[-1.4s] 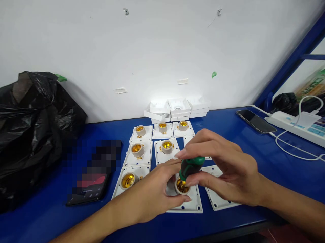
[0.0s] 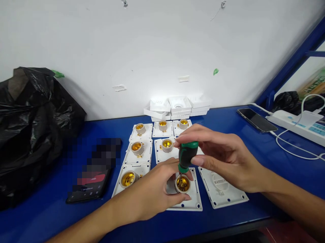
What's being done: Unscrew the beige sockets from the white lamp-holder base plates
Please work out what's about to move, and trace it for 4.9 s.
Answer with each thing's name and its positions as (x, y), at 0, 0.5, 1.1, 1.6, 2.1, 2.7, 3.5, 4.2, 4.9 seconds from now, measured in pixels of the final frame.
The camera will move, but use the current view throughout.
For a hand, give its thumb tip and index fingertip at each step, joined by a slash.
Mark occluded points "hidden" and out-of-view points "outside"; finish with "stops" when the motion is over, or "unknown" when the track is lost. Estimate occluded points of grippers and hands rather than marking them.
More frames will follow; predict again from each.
green and black screwdriver: (187, 157) (190, 160) (191, 159) (188, 156) (192, 158) (194, 156) (196, 160) (215, 116) (226, 107)
beige socket with brass insert: (182, 184) (182, 183) (182, 184) (182, 183) (182, 183) (182, 184) (182, 182) (182, 173) (235, 162)
left hand: (191, 196)/(190, 183) (190, 196)/(191, 182) (190, 197)/(192, 184) (190, 197)/(193, 184) (189, 197)/(193, 184) (189, 197)/(193, 179) (193, 201)/(195, 173) (191, 183)/(187, 170) (262, 183)/(244, 162)
right hand: (193, 165)/(178, 144) (202, 161)/(188, 151) (203, 152)/(188, 148) (199, 149)/(189, 147) (204, 152)/(193, 149) (205, 151)/(197, 144) (208, 156)/(194, 148) (222, 108)/(218, 89) (230, 98)/(227, 91)

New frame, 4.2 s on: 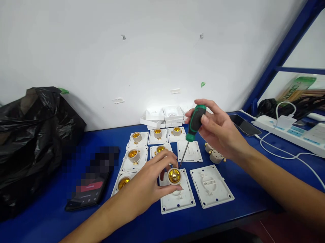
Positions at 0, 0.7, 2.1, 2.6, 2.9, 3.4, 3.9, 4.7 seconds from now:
green and black screwdriver: (194, 124) (210, 116) (213, 114) stops
beige socket with brass insert: (174, 176) (219, 163) (221, 158) stops
left hand: (182, 185)/(178, 173) (241, 181)/(227, 163) (222, 164)/(223, 156) (221, 163)/(223, 155) stops
right hand: (199, 118)/(195, 103) (212, 108)/(210, 102) (214, 106)/(212, 101) stops

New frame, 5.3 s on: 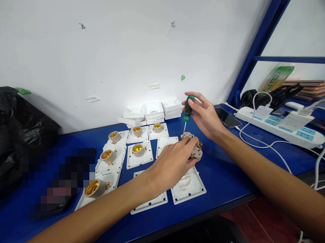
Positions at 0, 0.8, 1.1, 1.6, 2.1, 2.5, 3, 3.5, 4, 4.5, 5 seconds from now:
green and black screwdriver: (188, 109) (188, 109) (189, 108) (184, 114) (155, 149) (154, 141) (157, 141) (149, 153) (174, 120) (146, 140) (137, 154)
beige socket with brass insert: (138, 151) (138, 151) (138, 151) (137, 149) (127, 140) (113, 135) (119, 140) (114, 140) (139, 163) (147, 180) (150, 180)
white square base plate: (149, 197) (149, 197) (149, 197) (149, 197) (142, 192) (134, 168) (137, 166) (137, 164) (137, 159) (136, 154) (136, 154)
white square base plate: (140, 155) (140, 155) (140, 155) (142, 155) (136, 143) (127, 134) (132, 140) (129, 140) (150, 167) (151, 187) (154, 186)
left hand: (197, 160)/(197, 150) (197, 159)/(199, 151) (195, 155)/(197, 151) (145, 146)/(140, 141) (135, 141)/(129, 139) (125, 133)/(118, 133) (129, 139)/(124, 141) (126, 137)/(120, 140) (150, 169)/(141, 162) (157, 189)/(147, 180) (158, 189)/(151, 180)
right hand: (187, 101)/(186, 96) (188, 101)/(186, 95) (189, 100)/(188, 93) (183, 106)/(184, 98) (158, 144)/(159, 134) (158, 140)/(160, 131) (159, 144)/(162, 132) (151, 160)/(154, 146) (174, 117)/(184, 108) (149, 138)/(148, 122) (143, 163)/(136, 142)

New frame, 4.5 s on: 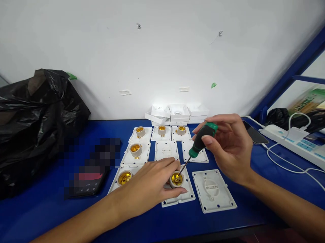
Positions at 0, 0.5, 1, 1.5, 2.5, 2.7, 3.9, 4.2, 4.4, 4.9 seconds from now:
green and black screwdriver: (201, 141) (191, 153) (187, 154) (189, 161) (192, 154) (191, 154) (177, 163) (184, 162) (182, 157) (184, 158)
left hand: (186, 191)/(176, 179) (185, 191)/(178, 180) (186, 193)/(179, 179) (186, 195)/(183, 177) (186, 194)/(182, 177) (186, 192)/(182, 177) (184, 189)/(181, 180) (185, 188)/(178, 180) (184, 190)/(180, 176) (183, 189)/(178, 178)
right hand: (201, 140)/(208, 124) (191, 163)/(201, 142) (194, 162)/(192, 143) (188, 174)/(184, 147) (186, 164)/(193, 140) (184, 165)/(190, 141) (179, 175)/(158, 151) (180, 174)/(170, 154) (185, 164)/(167, 146) (189, 164)/(172, 152)

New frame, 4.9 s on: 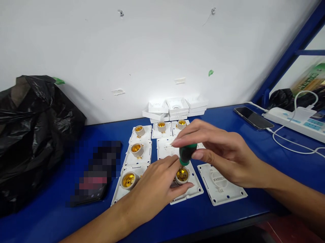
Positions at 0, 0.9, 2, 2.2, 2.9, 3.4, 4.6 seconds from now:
green and black screwdriver: (187, 153) (192, 149) (193, 144) (197, 145) (194, 150) (195, 145) (187, 160)
beige socket with brass insert: (182, 175) (182, 175) (181, 175) (180, 174) (182, 179) (181, 178) (182, 182)
left hand: (189, 183)/(184, 173) (190, 183)/(186, 171) (190, 183)/(185, 171) (188, 185)/(186, 168) (185, 187)/(188, 160) (190, 187)/(188, 165) (187, 189)/(190, 168)
right hand: (193, 159)/(172, 148) (201, 152)/(193, 146) (204, 141)/(192, 136) (204, 143)/(191, 137) (200, 156)/(184, 141) (199, 151)/(186, 133) (191, 169)/(170, 152)

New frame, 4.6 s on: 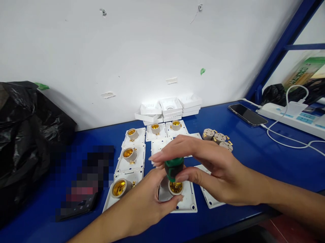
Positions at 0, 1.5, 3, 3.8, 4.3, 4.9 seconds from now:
green and black screwdriver: (174, 168) (178, 164) (179, 156) (178, 160) (179, 154) (179, 157)
left hand: (181, 194)/(184, 171) (182, 195)/(188, 168) (182, 196)/(185, 176) (186, 195)/(183, 177) (187, 196)/(183, 178) (188, 194)/(185, 174)
right hand: (179, 177)/(152, 161) (191, 166)/(169, 156) (190, 155)/(172, 140) (192, 157)/(169, 146) (189, 150)/(172, 140) (189, 158)/(170, 146)

